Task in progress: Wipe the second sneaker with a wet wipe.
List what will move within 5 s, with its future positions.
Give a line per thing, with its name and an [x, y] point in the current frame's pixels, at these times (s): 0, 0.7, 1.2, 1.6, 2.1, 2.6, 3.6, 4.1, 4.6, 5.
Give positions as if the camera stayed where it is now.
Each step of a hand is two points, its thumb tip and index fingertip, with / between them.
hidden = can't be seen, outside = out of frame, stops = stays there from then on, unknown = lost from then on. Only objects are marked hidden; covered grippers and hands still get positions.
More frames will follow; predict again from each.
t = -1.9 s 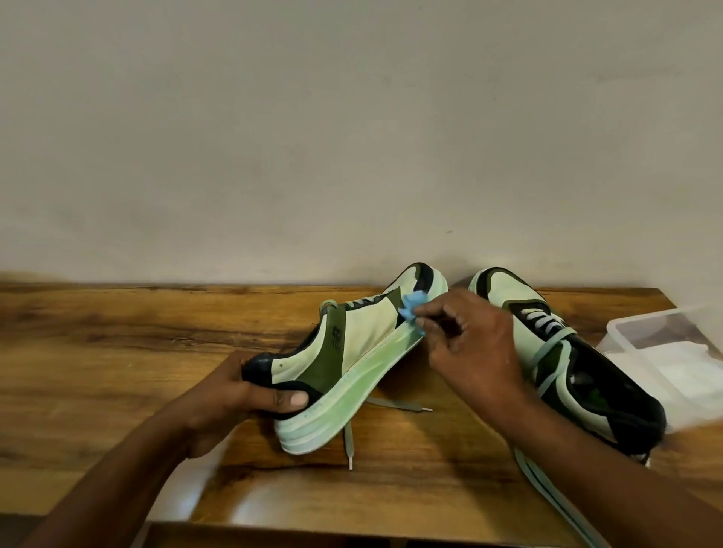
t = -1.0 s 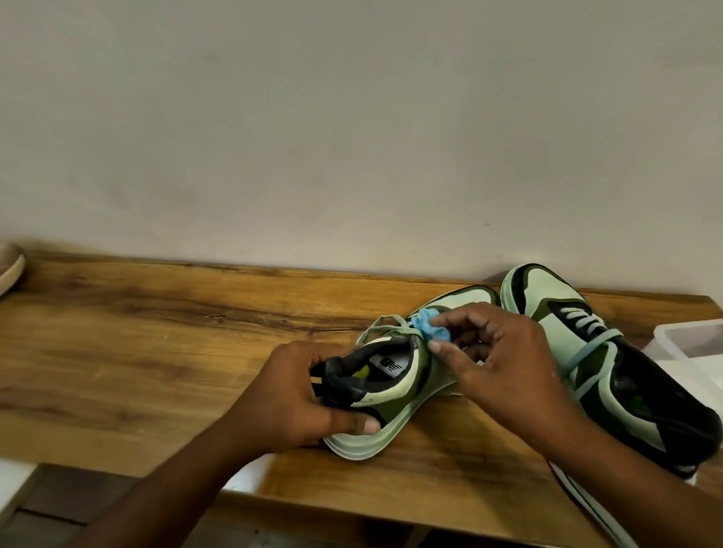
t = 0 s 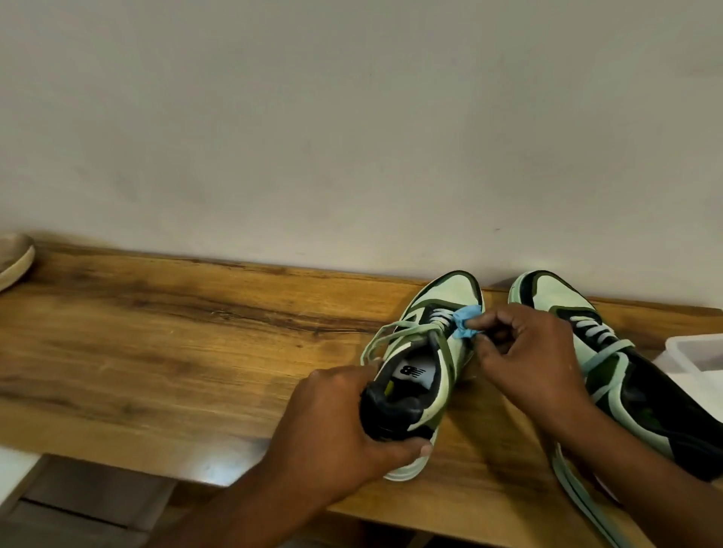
green and black sneaker: [427, 359] [439, 365] [441, 350] [441, 331] [445, 340] [442, 346] [477, 356] [461, 365] stops
crumpled blue wet wipe: [467, 321] [452, 310] [487, 337] [417, 385] [415, 398] [453, 437] [521, 462] [443, 340] [50, 323] outside
left hand: [441, 452]/[409, 375] [481, 481]/[411, 345] [493, 463]/[432, 350] [456, 433]/[427, 363] [431, 397]/[415, 343] [464, 448]/[436, 349] [532, 525]/[489, 376] [431, 368]/[414, 293] [63, 341]/[38, 299] outside
right hand: [474, 339]/[465, 325] [483, 319]/[458, 309] [491, 325]/[486, 322] [437, 412]/[421, 384] [405, 461]/[404, 434] [464, 468]/[480, 448] [528, 474]/[528, 450] [463, 369]/[448, 326] [70, 337]/[59, 296] outside

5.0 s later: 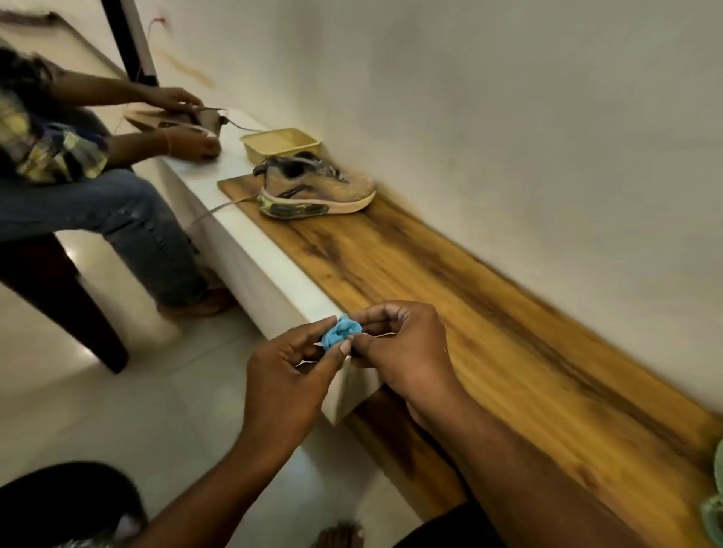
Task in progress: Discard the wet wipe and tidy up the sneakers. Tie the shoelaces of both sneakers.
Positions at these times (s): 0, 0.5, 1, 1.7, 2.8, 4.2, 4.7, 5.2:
green and black sneaker: [716, 508] [716, 508] [716, 508] [716, 508] [716, 508] outside outside outside
crumpled blue wet wipe: [341, 332] [98, 506] outside hidden hidden hidden hidden hidden
left hand: [347, 349]/[338, 315] [103, 515]/[90, 489] outside [137, 480]/[88, 426] outside outside outside outside
right hand: [351, 343]/[351, 326] [121, 508]/[117, 494] outside/[49, 542] [160, 474]/[197, 407] outside outside outside outside

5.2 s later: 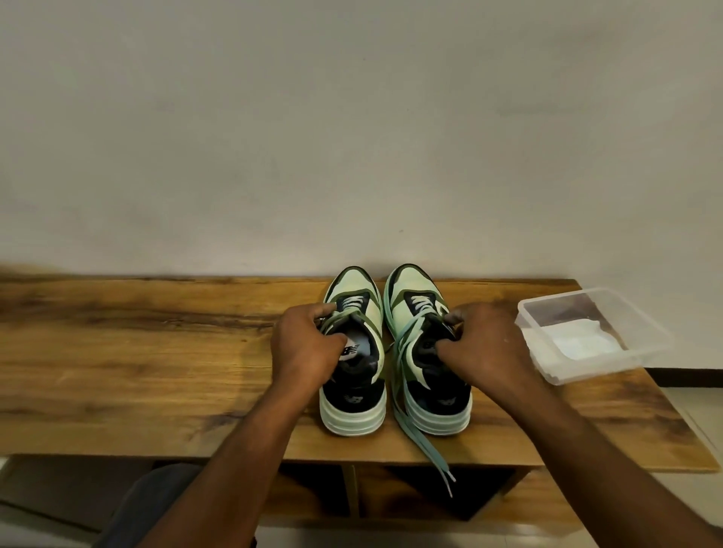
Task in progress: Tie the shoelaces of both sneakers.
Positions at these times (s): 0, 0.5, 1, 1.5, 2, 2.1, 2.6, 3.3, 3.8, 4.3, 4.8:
green and black sneaker: [426, 348] [410, 349] [412, 347] [418, 346] [414, 347] [413, 346] [413, 350] [414, 349] stops
left hand: [340, 340]/[333, 304] [368, 318]/[361, 294] [396, 333]/[392, 334] [393, 303]/[398, 285] [336, 239]/[315, 213] [340, 259]/[293, 225] [411, 306]/[385, 318] [414, 305]/[403, 303] [416, 307]/[398, 277] [403, 308]/[402, 312] [415, 317]/[410, 308]
right hand: [438, 345]/[439, 325] [409, 316]/[417, 301] [415, 306]/[417, 309] [425, 294]/[422, 302] [431, 294]/[433, 281] [440, 289]/[446, 274] [431, 290]/[456, 315] [448, 267]/[446, 269] [485, 256]/[501, 253] [428, 299]/[445, 322] [415, 312]/[422, 310]

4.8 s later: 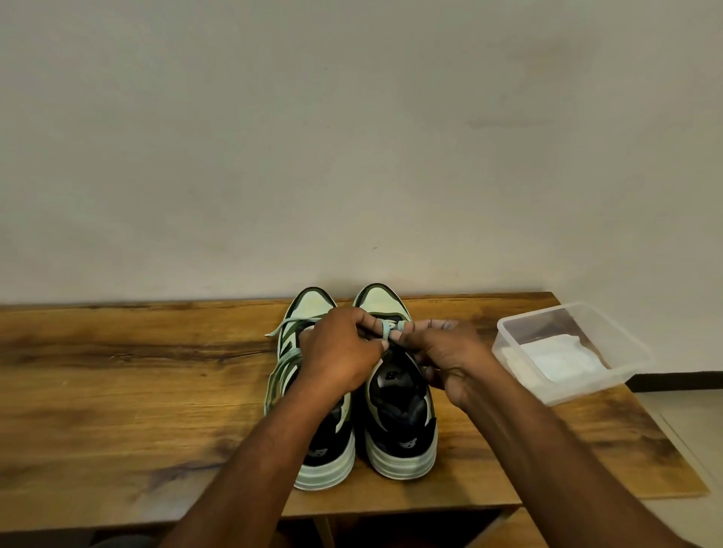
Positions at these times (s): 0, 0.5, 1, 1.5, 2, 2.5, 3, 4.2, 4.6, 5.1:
green and black sneaker: [395, 381] [390, 384] [389, 384] [400, 387] [398, 387] [389, 370] [385, 372] [387, 364] [383, 361] [385, 349]
left hand: [390, 342]/[385, 333] [387, 327]/[383, 322] [390, 306]/[385, 305] [391, 292]/[393, 295] [394, 277]/[390, 273] [390, 235]/[384, 230] [397, 202]/[389, 196] [398, 119]/[391, 109] [387, 120]/[385, 114] [398, 127]/[382, 123]
right hand: [389, 337]/[397, 335] [386, 322]/[393, 323] [392, 304]/[395, 304] [400, 289]/[398, 286] [404, 276]/[405, 272] [399, 238]/[398, 240] [406, 206]/[403, 209] [430, 128]/[426, 131] [415, 125]/[410, 141] [412, 129]/[405, 133]

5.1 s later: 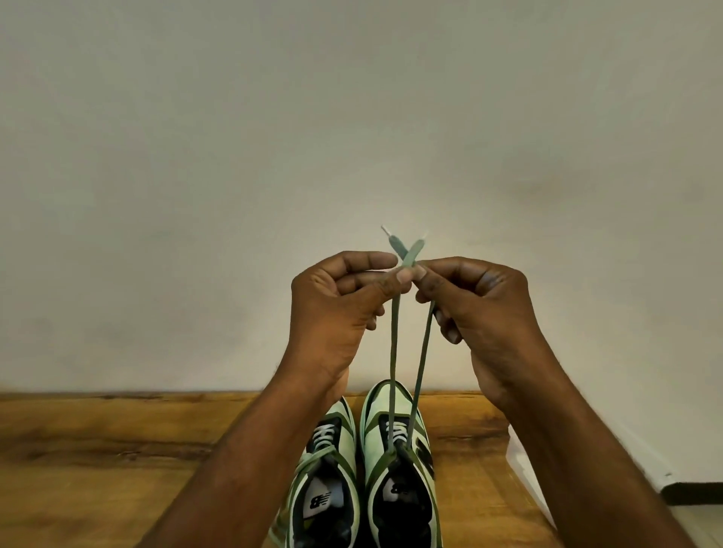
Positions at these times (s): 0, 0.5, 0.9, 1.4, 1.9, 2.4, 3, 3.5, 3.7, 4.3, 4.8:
green and black sneaker: [399, 472] [402, 471] [399, 473] [400, 474] [400, 473] [400, 474] [399, 471] [402, 494] stops
left hand: [407, 275]/[394, 262] [398, 278]/[393, 271] [397, 278]/[389, 271] [399, 279]/[395, 269] [393, 277]/[391, 271] [391, 281]/[390, 280] [367, 291]/[366, 293] [326, 331]/[328, 333] [298, 342]/[300, 346] [247, 361]/[250, 361] [216, 384]/[214, 389]
right hand: [419, 272]/[413, 273] [410, 293]/[415, 272] [414, 293]/[427, 214] [419, 288]/[411, 283] [408, 297]/[410, 285] [412, 286]/[411, 273] [462, 283]/[460, 282] [485, 293]/[478, 300] [492, 302]/[483, 311] [505, 343]/[503, 353] [515, 400]/[521, 403]

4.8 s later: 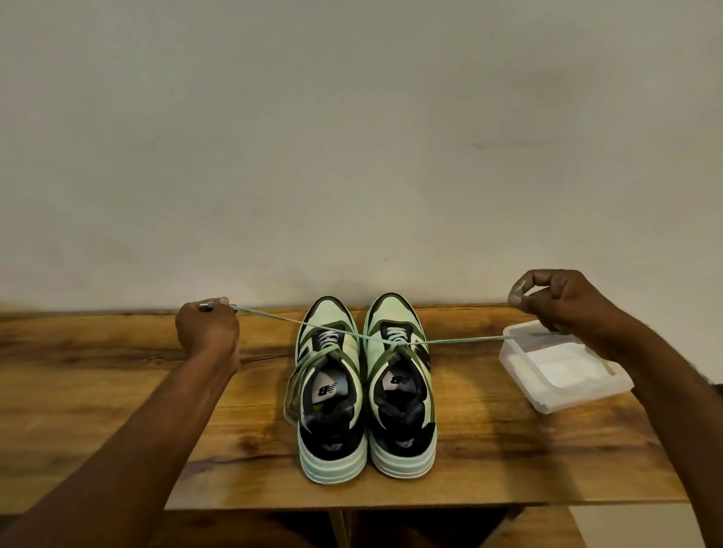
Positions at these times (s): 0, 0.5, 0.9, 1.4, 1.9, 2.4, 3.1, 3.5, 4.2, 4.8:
left hand: [224, 297]/[223, 302] [246, 326]/[236, 326] [372, 332]/[371, 316] [388, 341]/[388, 346] [378, 338]/[371, 342] [379, 333]/[361, 349] [385, 318]/[392, 320] [392, 312]/[395, 314] [396, 319]/[396, 305] [402, 328]/[391, 288]
right hand: [511, 301]/[517, 305] [500, 333]/[510, 329] [419, 350]/[425, 340] [416, 354]/[411, 349] [425, 366]/[425, 357] [429, 355]/[423, 350] [419, 320]/[418, 337] [411, 313]/[402, 314] [406, 318]/[406, 316] [406, 323]/[398, 309]

